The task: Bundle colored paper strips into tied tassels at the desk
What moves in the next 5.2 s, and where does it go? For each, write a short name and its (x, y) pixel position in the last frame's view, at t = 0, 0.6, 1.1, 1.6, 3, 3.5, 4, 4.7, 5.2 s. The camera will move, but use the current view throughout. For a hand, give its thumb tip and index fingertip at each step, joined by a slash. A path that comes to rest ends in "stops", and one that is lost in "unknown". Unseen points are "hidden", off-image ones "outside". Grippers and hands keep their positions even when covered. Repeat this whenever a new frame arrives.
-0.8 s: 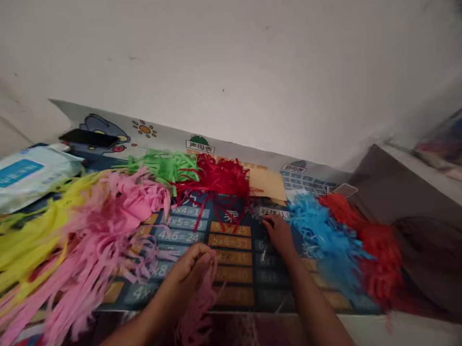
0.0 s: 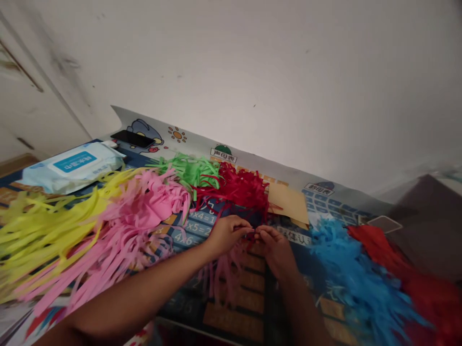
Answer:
pink paper tassel: (227, 261) (231, 267) (232, 270) (234, 275) (234, 276) (232, 275) (232, 274) (231, 275) outside
left hand: (250, 230)/(252, 231) (252, 233)/(253, 237) (251, 232)/(252, 237) (254, 237)/(255, 241) (252, 241)/(254, 243) (253, 239)/(254, 239) (253, 241)/(257, 237) (254, 239)/(254, 239) outside
right hand: (259, 232)/(258, 229) (259, 235)/(258, 234) (258, 236)/(257, 235) (257, 239)/(257, 237) (257, 242)/(256, 241) (256, 241)/(256, 240) (257, 240)/(255, 239) (260, 239)/(260, 237) (281, 338)/(276, 331)

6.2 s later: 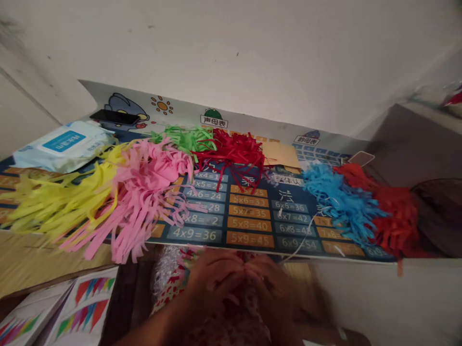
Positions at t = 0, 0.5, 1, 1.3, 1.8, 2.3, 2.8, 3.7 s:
pink paper tassel: (232, 293) (236, 284) (228, 298) (236, 309) (232, 304) (229, 305) (226, 307) (225, 309)
white string: (298, 247) (298, 247) (311, 252) (300, 260) (322, 272) (297, 273) (249, 274) (249, 273)
left hand: (240, 272)/(244, 273) (237, 271)/(234, 279) (246, 273)/(235, 276) (266, 288)/(257, 288) (240, 285)/(240, 295) (240, 278)/(243, 283) (243, 265)/(239, 262) (243, 266)/(238, 266)
right hand: (250, 269)/(243, 273) (277, 269)/(273, 266) (296, 268)/(281, 267) (274, 276)/(264, 257) (388, 257)/(383, 259) (339, 252)/(331, 257) (248, 282)/(257, 309) (251, 273)/(258, 302)

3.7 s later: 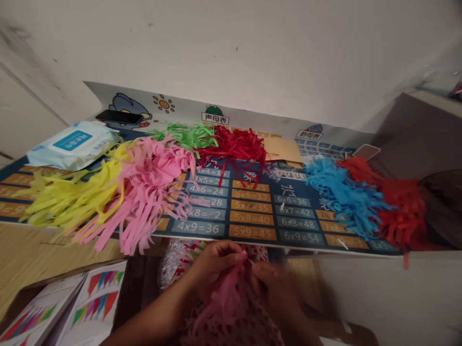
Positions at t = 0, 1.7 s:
left hand: (245, 256)/(240, 257) (247, 265)/(243, 263)
right hand: (253, 263)/(260, 290) (246, 262)/(242, 265)

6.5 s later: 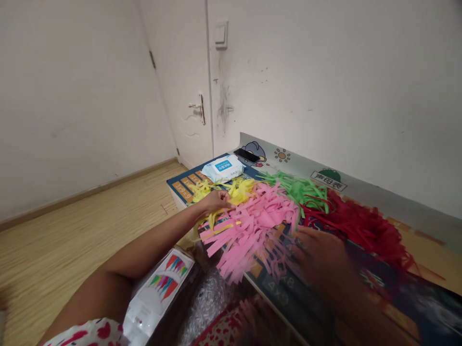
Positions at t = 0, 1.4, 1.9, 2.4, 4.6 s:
yellow fringed paper sheet: (225, 197) (223, 197) (247, 201) (277, 205) (365, 308)
left hand: (237, 209)/(226, 203) (232, 195)/(229, 193) unknown

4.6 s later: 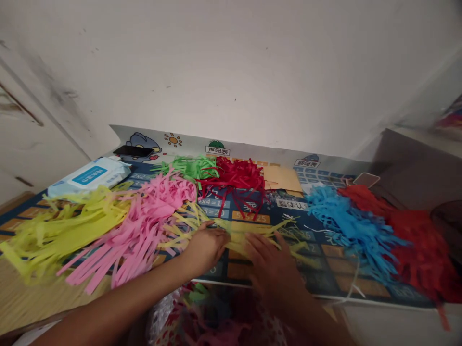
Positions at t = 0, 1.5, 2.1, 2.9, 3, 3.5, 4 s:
yellow fringed paper sheet: (238, 235) (241, 234) (245, 232) (239, 227) stops
left hand: (224, 245)/(229, 245) (229, 227)/(230, 223) (237, 239)/(233, 235) (228, 221)/(221, 229) (227, 222)/(220, 230) (228, 223)/(233, 224) (235, 225)/(232, 229)
right hand: (259, 266)/(243, 248) (253, 229)/(258, 235) (257, 233)/(250, 227) (252, 226)/(257, 231) (252, 226)/(257, 231) (252, 228)/(254, 222) (247, 226)/(245, 223)

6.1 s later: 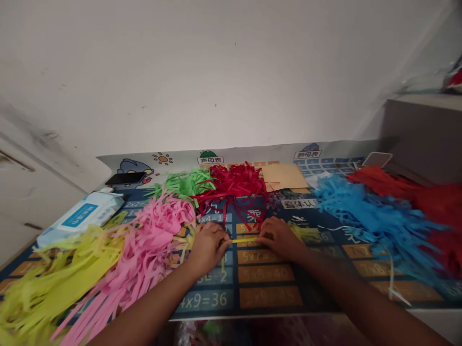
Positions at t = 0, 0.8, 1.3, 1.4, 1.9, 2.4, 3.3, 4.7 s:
yellow fringed paper sheet: (244, 240) (245, 229) outside outside outside outside outside outside
small clear twist tie: hidden hidden hidden hidden hidden (286, 218) (289, 216) (264, 323)
left hand: (230, 239)/(229, 243) (242, 243)/(242, 245) outside outside (254, 343)/outside (245, 336)/(253, 345) (264, 317)/(261, 326) (256, 333)/(264, 337)
right hand: (257, 237)/(261, 240) (253, 242)/(257, 244) outside/(253, 344) outside (261, 333)/(264, 327) (284, 224)/(281, 227) (289, 212)/(289, 220) (271, 327)/(269, 318)

